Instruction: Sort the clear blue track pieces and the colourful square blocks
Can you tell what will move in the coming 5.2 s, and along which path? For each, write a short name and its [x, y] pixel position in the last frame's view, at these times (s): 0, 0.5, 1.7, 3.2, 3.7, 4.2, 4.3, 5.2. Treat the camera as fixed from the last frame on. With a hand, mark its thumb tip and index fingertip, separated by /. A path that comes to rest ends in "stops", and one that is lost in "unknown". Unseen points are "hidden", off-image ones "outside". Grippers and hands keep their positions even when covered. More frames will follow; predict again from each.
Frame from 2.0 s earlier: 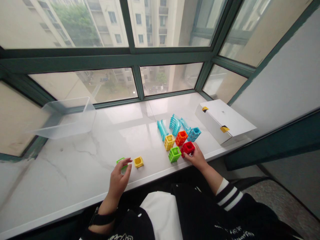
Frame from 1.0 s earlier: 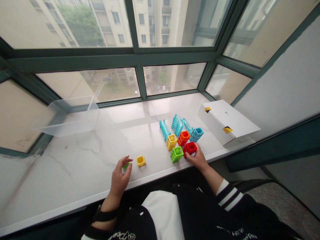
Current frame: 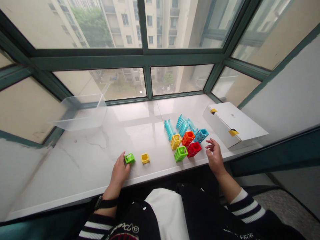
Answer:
green square block: [130, 159] [130, 156] [156, 154] hidden [132, 154] stops
yellow square block: [145, 158] [145, 158] hidden [146, 158] [158, 154] [161, 154] [164, 150] [171, 150]
left hand: [129, 162]/[126, 153] [132, 160]/[126, 155] [156, 161]/[152, 151] [145, 161]/[144, 156] [157, 160]/[154, 150] [160, 162]/[155, 150] [160, 159]/[154, 146] [165, 150]/[167, 149]
right hand: [207, 150]/[210, 139] [197, 154]/[199, 142] [169, 159]/[166, 147] [171, 159]/[165, 155] [166, 155]/[163, 145] [164, 158]/[161, 147] [164, 157]/[165, 143] [170, 155]/[169, 144]

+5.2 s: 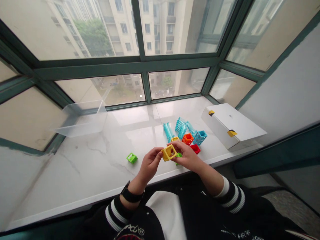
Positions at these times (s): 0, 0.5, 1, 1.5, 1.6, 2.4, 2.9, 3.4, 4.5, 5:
yellow square block: [169, 153] [191, 134] [189, 134] [184, 132] [182, 133] [177, 137] stops
left hand: [163, 153]/[166, 152] [172, 144]/[169, 137] [174, 148]/[172, 139] [173, 148]/[174, 141] [173, 148]/[173, 141] [174, 148]/[174, 142] [174, 148]/[173, 142] [173, 148]/[173, 140] [133, 161]/[129, 154] [134, 160]/[130, 154]
right hand: [169, 158]/[167, 147] [189, 140]/[189, 132] [188, 139]/[189, 131] [183, 137]/[183, 130] [182, 137]/[181, 130] [179, 140]/[176, 135] [179, 141]/[176, 135] [179, 141]/[176, 134] [179, 140]/[175, 133] [179, 140]/[175, 131]

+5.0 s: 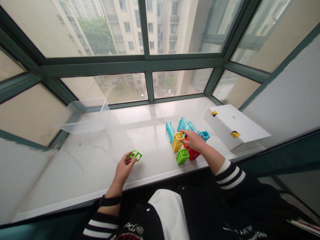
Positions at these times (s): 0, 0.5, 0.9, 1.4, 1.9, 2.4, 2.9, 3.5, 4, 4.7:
green square block: [135, 156] [144, 155] [150, 160] [150, 163] [152, 158] [157, 160] [185, 148] [192, 147] [187, 150] [186, 150]
left hand: [137, 158]/[132, 153] [139, 157]/[140, 152] [143, 159]/[147, 156] [144, 160]/[148, 157] [148, 160]/[150, 153] [152, 161]/[154, 155] [173, 163]/[171, 154] [179, 165]/[178, 154] stops
right hand: [181, 140]/[178, 131] [188, 140]/[185, 130] [162, 162]/[158, 153] [156, 167]/[151, 155] [159, 164]/[154, 155] [160, 164]/[155, 154] [186, 152]/[184, 143] [193, 152]/[192, 141] [188, 154]/[186, 145] [187, 154]/[186, 145]

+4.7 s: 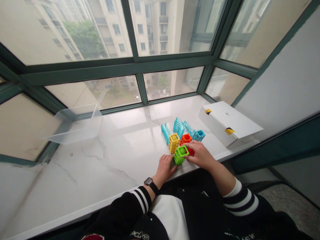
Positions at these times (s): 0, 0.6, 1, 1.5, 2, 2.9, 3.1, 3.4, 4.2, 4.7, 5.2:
green square block: [182, 152] [181, 152] [181, 152] [181, 152] [182, 153] [182, 153] [182, 153] [182, 153] [182, 153] [181, 156] [155, 163]
green square block: [179, 156] [179, 156] [179, 156] [179, 156] [179, 156] [179, 156] [179, 156] [179, 156] [179, 156] [179, 160] [150, 165]
green square block: [178, 160] [178, 160] [178, 160] [178, 160] [178, 160] [178, 160] [178, 160] [178, 160] [178, 161] [178, 162] [145, 166]
green square block: [177, 163] [177, 163] [177, 163] [177, 163] [177, 163] [177, 163] [177, 163] [177, 163] [176, 164] [175, 165] [138, 170]
left hand: [176, 166]/[176, 158] [176, 166]/[176, 158] [177, 166]/[176, 158] [178, 165]/[176, 159] [178, 165]/[176, 158] [138, 171]/[138, 168] [143, 169]/[142, 167] [147, 171]/[148, 169] [147, 172]/[150, 171] [148, 171]/[149, 168] [144, 171]/[143, 163]
right hand: [184, 155]/[182, 147] [183, 157]/[182, 148] [184, 158]/[181, 147] [184, 158]/[180, 144] [186, 155]/[185, 140] [170, 180]/[164, 179] [155, 179]/[150, 175] [156, 173]/[152, 171] [157, 181]/[149, 179] [183, 159]/[176, 152] [157, 166]/[155, 158]

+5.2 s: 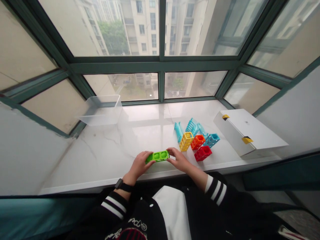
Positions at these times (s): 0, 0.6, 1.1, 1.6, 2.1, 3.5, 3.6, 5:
green square block: [166, 155] [161, 157] [165, 155] [166, 151] [166, 148] [167, 142] stops
green square block: [161, 156] [158, 158] [161, 154] [163, 153] hidden [150, 162] stops
green square block: [155, 157] [153, 158] [147, 146] [152, 139] stops
green square block: [150, 158] [149, 160] [145, 158] [140, 156] [135, 153] stops
red square block: [206, 151] [206, 151] [206, 151] [206, 151] [206, 151] [204, 152] [202, 154] [167, 158]
red square block: [202, 155] [202, 155] [202, 155] [202, 155] [202, 155] [199, 155] [197, 155] [158, 150]
left hand: [154, 161]/[154, 154] [152, 162]/[154, 156] [147, 149]/[146, 142] [145, 147]/[143, 136] [161, 155]/[166, 148] [147, 164]/[152, 160] [147, 166]/[150, 158] [154, 150]/[157, 145]
right hand: [167, 159]/[166, 151] [162, 161]/[159, 154] [164, 158]/[163, 151] [165, 156]/[163, 149] [166, 153]/[167, 143] [201, 154]/[201, 145] [198, 157]/[197, 149] [166, 161]/[162, 148]

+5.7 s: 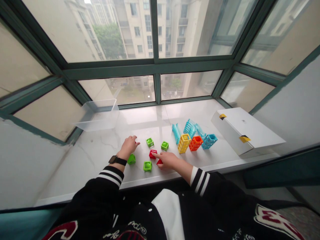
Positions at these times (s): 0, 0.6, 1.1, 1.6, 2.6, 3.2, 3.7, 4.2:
yellow square block: [186, 139] [186, 139] [190, 141] [174, 150] [157, 142] [158, 144] [142, 148] [141, 152]
stack of yellow square blocks: [182, 146] [182, 146] [185, 148] [163, 154] [134, 155] [138, 155] [126, 170] [132, 165]
red square block: [160, 162] [171, 160] stops
left hand: [138, 143]/[136, 139] [141, 143]/[140, 136] [142, 150]/[141, 143] [163, 161]/[161, 146] [135, 156]/[132, 151] [139, 156]/[137, 150] [127, 157]/[124, 154] [132, 153]/[127, 153]
right hand: [159, 166]/[153, 154] [172, 160]/[169, 153] [191, 145]/[185, 137] [172, 156]/[171, 145] [158, 146]/[159, 140] [157, 146]/[155, 137] [144, 153]/[142, 145] [140, 155]/[137, 147]

